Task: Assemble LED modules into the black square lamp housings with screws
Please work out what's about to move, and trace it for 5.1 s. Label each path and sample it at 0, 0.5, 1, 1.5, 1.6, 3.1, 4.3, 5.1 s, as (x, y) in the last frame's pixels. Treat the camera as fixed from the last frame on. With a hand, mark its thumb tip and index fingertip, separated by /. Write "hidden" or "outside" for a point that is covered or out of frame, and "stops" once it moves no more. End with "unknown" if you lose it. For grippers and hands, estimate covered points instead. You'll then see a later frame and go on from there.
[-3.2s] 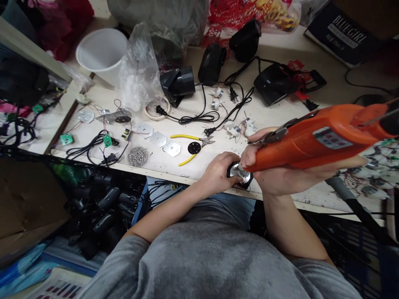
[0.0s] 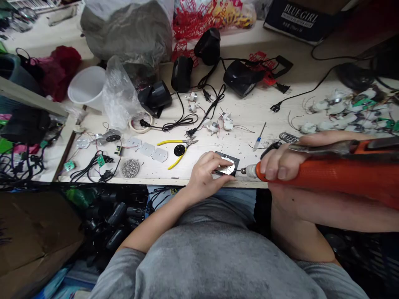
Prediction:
orange electric screwdriver: hidden hidden (299, 137) (278, 120) (281, 120) (297, 102) (323, 72) (323, 72)
black square housing: (231, 164) (231, 162) (231, 167) (230, 167) (231, 167) (222, 167) (218, 167) (218, 167)
round white LED module with wired driver board: (226, 166) (226, 163) (226, 165) (225, 165) (226, 165) (198, 158) (203, 161) (203, 160)
left hand: (239, 179)/(234, 165) (234, 169)/(230, 169) (228, 168)/(231, 160) (228, 166)/(229, 160) (228, 167)/(230, 159) (195, 162)/(195, 150) (204, 163)/(202, 155) (203, 164)/(202, 156)

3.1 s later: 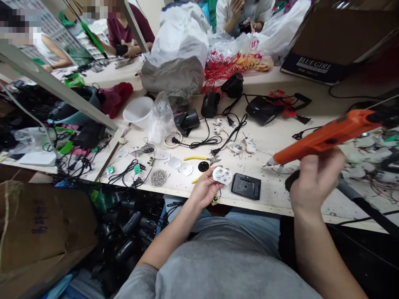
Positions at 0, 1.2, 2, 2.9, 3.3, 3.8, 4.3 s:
orange electric screwdriver: (324, 137) (344, 119) (344, 119) (344, 119) (344, 119) (347, 134) (358, 156)
black square housing: (246, 186) (241, 187) (240, 186) (239, 186) (249, 187) (249, 187) (239, 189)
round white LED module with wired driver board: (222, 175) (228, 178) (228, 178) (227, 177) (226, 178) (253, 186) (244, 187)
left hand: (220, 178)/(220, 168) (229, 180)/(227, 173) (228, 181)/(227, 173) (227, 180)/(225, 173) (227, 176)/(226, 171) (256, 189)/(260, 185) (246, 186)/(246, 181)
right hand: (304, 161)/(312, 142) (229, 183)/(229, 172) (227, 182)/(228, 173) (226, 181)/(228, 171) (304, 164)/(386, 152) (287, 141)/(320, 130) (291, 157)/(315, 137)

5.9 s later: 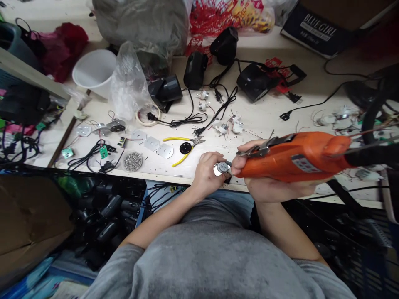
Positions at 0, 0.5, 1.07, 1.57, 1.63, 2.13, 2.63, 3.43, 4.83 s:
orange electric screwdriver: (293, 158) (319, 166) (266, 160) (249, 150) (245, 139) (229, 120) (309, 157) (314, 159) (323, 175)
right hand: (322, 172)/(243, 150) (349, 175)/(259, 141) (286, 162)/(227, 146) (292, 158)/(216, 143) (301, 156)/(214, 140) (276, 117)/(200, 134) (349, 175)/(271, 139) outside/(252, 147) outside/(264, 162)

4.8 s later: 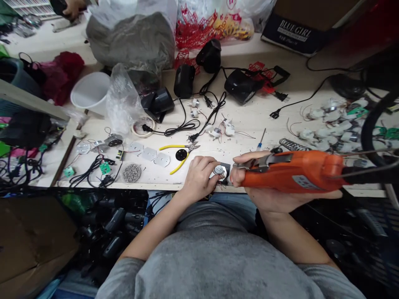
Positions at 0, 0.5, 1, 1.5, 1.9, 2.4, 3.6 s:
orange electric screwdriver: (293, 173) (297, 149) (294, 114) (320, 76) (320, 76) (320, 76) (284, 113)
black square housing: (224, 174) (217, 172) (217, 172) (213, 173) (217, 171) (220, 173) (218, 171)
round white LED module with wired driver board: (219, 172) (199, 158) (198, 162) (201, 165) (214, 169) (218, 173) (217, 178)
left hand: (219, 173)/(220, 165) (200, 158)/(199, 151) (195, 167)/(192, 155) (199, 170)/(197, 160) (177, 164)/(177, 155) (187, 161)/(179, 151) (187, 157)/(175, 147)
right hand: (378, 197)/(248, 164) (374, 156)/(247, 147) (291, 143)/(295, 118) (199, 173)/(200, 156) (211, 176)/(215, 160) (220, 180)/(222, 164) (256, 125)/(262, 118)

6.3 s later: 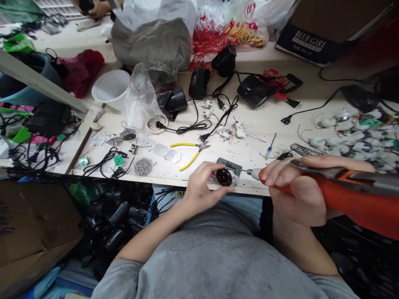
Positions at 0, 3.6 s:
orange electric screwdriver: (340, 193) (325, 170)
black round perforated disc: (224, 177) (232, 173)
right hand: (302, 180)/(283, 192) (256, 159)/(263, 146)

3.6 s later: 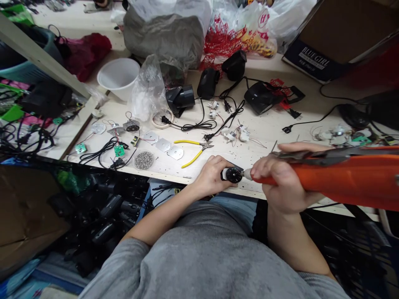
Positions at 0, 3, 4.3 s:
orange electric screwdriver: (334, 174) (304, 120) (304, 120)
round white LED module with wired driver board: (229, 174) (182, 153) (197, 168)
black round perforated disc: (233, 174) hidden (199, 166)
left hand: (236, 185)/(235, 170) (155, 132)/(153, 134) (165, 170)/(162, 162)
right hand: (270, 159)/(275, 148) (210, 195)/(197, 188) (193, 172)/(188, 158)

